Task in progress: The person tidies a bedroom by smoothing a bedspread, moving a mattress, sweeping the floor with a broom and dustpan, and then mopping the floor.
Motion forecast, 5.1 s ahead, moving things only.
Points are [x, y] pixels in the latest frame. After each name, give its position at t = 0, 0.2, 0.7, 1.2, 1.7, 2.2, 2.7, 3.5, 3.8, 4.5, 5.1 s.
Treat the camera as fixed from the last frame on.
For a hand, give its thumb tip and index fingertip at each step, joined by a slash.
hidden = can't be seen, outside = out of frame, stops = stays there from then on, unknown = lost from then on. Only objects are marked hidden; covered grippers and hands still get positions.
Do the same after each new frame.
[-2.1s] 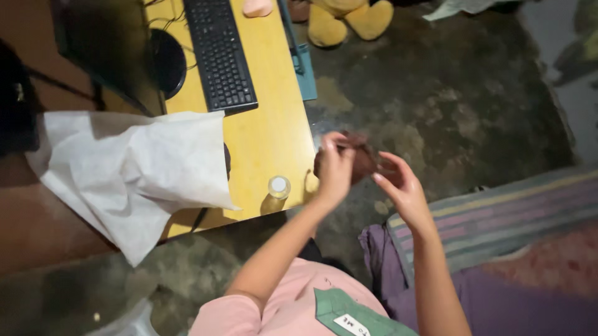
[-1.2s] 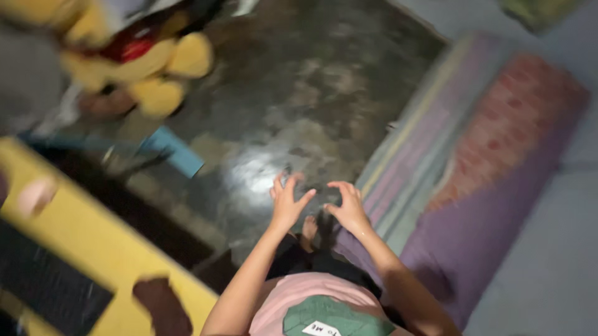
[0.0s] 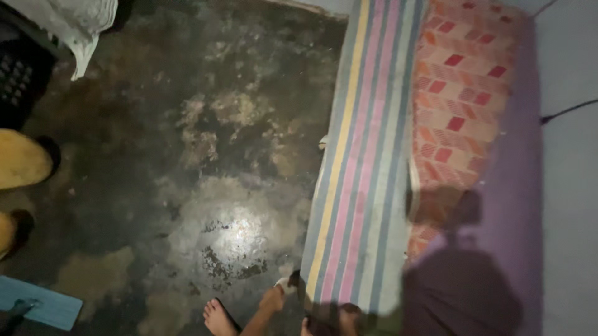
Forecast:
striped thin mattress: [363, 159] [355, 161] [357, 164] [357, 130] [256, 135] [59, 93] [75, 63] [97, 54] [77, 53] [247, 117] [247, 117]
left hand: [295, 286]/[290, 281] [289, 279]/[278, 283] [291, 248]/[269, 246] [211, 171]/[219, 153] outside outside outside outside outside outside outside
right hand: [336, 291]/[342, 294] [338, 292]/[341, 297] [351, 306]/[349, 301] [265, 299]/[266, 281] [25, 284]/[37, 280] outside outside outside outside outside outside

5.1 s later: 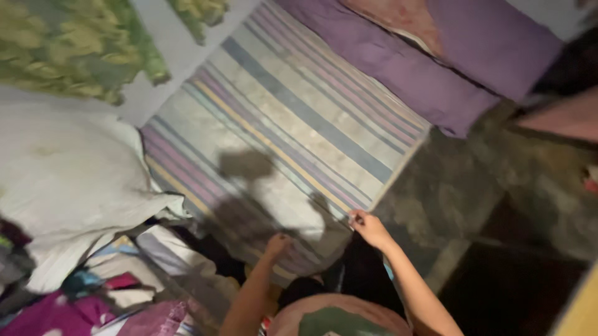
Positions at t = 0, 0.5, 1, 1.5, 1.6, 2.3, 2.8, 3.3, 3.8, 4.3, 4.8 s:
patterned mattress with purple sheet: [444, 51] [444, 51] [444, 51] [444, 51] [444, 51] outside outside outside outside [312, 20] [274, 61]
left hand: [306, 233]/[302, 231] [355, 152]/[355, 156] [392, 63]/[393, 66] outside outside outside outside outside outside [233, 38]/[243, 54] [169, 100]/[180, 110]
right hand: [353, 224]/[351, 214] [399, 166]/[395, 161] [442, 95]/[435, 93] [445, 8]/[440, 11] outside/[431, 3] [420, 7]/[416, 10] outside/[425, 1] outside [360, 29]/[357, 31] [302, 98]/[301, 99] [233, 165]/[231, 170]

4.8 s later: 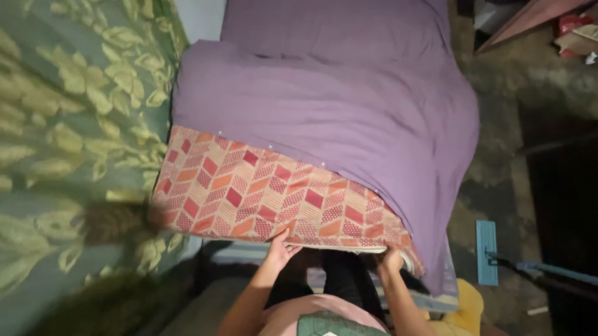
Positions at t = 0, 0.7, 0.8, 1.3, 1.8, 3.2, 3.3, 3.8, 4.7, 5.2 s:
patterned mattress with purple sheet: [322, 126] [329, 174] [324, 176] [330, 176] [315, 121] stops
left hand: [289, 224]/[297, 225] [283, 294]/[287, 291] [282, 301]/[286, 299] [294, 302]/[296, 302] [309, 308]/[304, 304] [378, 202]/[378, 204] [385, 190]/[384, 190] [441, 124]/[438, 124] outside outside
right hand: [388, 237]/[390, 241] [378, 297]/[378, 307] [381, 306]/[380, 316] [378, 300]/[380, 312] [379, 292]/[380, 291] [431, 196]/[429, 194] [443, 189]/[441, 187] [485, 136]/[480, 133] [543, 4]/[536, 5] outside

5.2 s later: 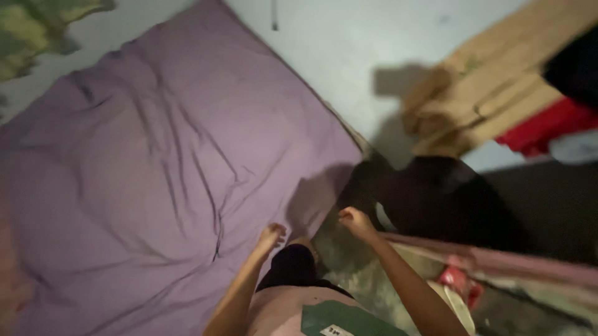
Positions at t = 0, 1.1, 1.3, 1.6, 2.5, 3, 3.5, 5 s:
striped thin mattress: hidden hidden hidden hidden [333, 131] [329, 132] [316, 134] [183, 191]
patterned mattress with purple sheet: [159, 177] [159, 177] [159, 177] [223, 160] [234, 163] [241, 160] [229, 164] [115, 312]
left hand: [284, 228]/[287, 227] [314, 177]/[312, 177] [308, 186]/[307, 187] [306, 197]/[306, 199] [320, 142]/[307, 140] [312, 151]/[306, 149] [304, 158]/[301, 161] [259, 283]/[247, 283]
right hand: [337, 220]/[340, 214] [352, 137]/[355, 133] [345, 147]/[351, 146] [340, 153]/[349, 152] [325, 169]/[328, 169] [334, 145]/[331, 148] [322, 150]/[324, 142] [293, 247]/[289, 246]

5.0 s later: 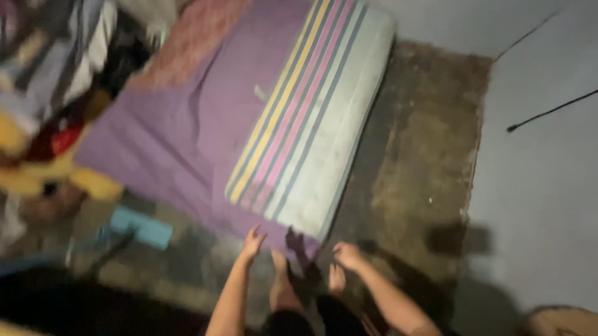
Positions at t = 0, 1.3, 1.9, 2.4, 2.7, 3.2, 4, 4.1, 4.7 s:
left hand: [273, 229]/[265, 217] [245, 282]/[248, 281] outside/[250, 331] outside outside outside outside outside outside
right hand: [330, 254]/[328, 248] [289, 287]/[285, 274] [253, 318]/[251, 314] outside outside outside outside outside outside

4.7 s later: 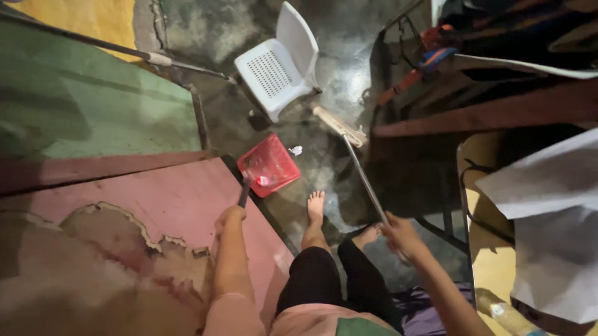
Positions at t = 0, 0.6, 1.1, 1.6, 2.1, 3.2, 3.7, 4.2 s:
broom with metal handle: [340, 128] [319, 185] [387, 251] outside outside outside outside outside
red long-handled dustpan: [268, 166] [309, 165] [365, 209] [364, 285] outside outside outside outside
crumpled white paper scrap: [296, 150] [296, 174] [354, 200] [368, 269] [357, 334] outside outside outside
left hand: [242, 214]/[241, 218] [282, 207]/[283, 211] [354, 226]/[349, 225] [406, 307]/[402, 303] outside outside outside outside
right hand: [381, 229]/[379, 217] [383, 310]/[377, 300] outside outside outside outside outside outside

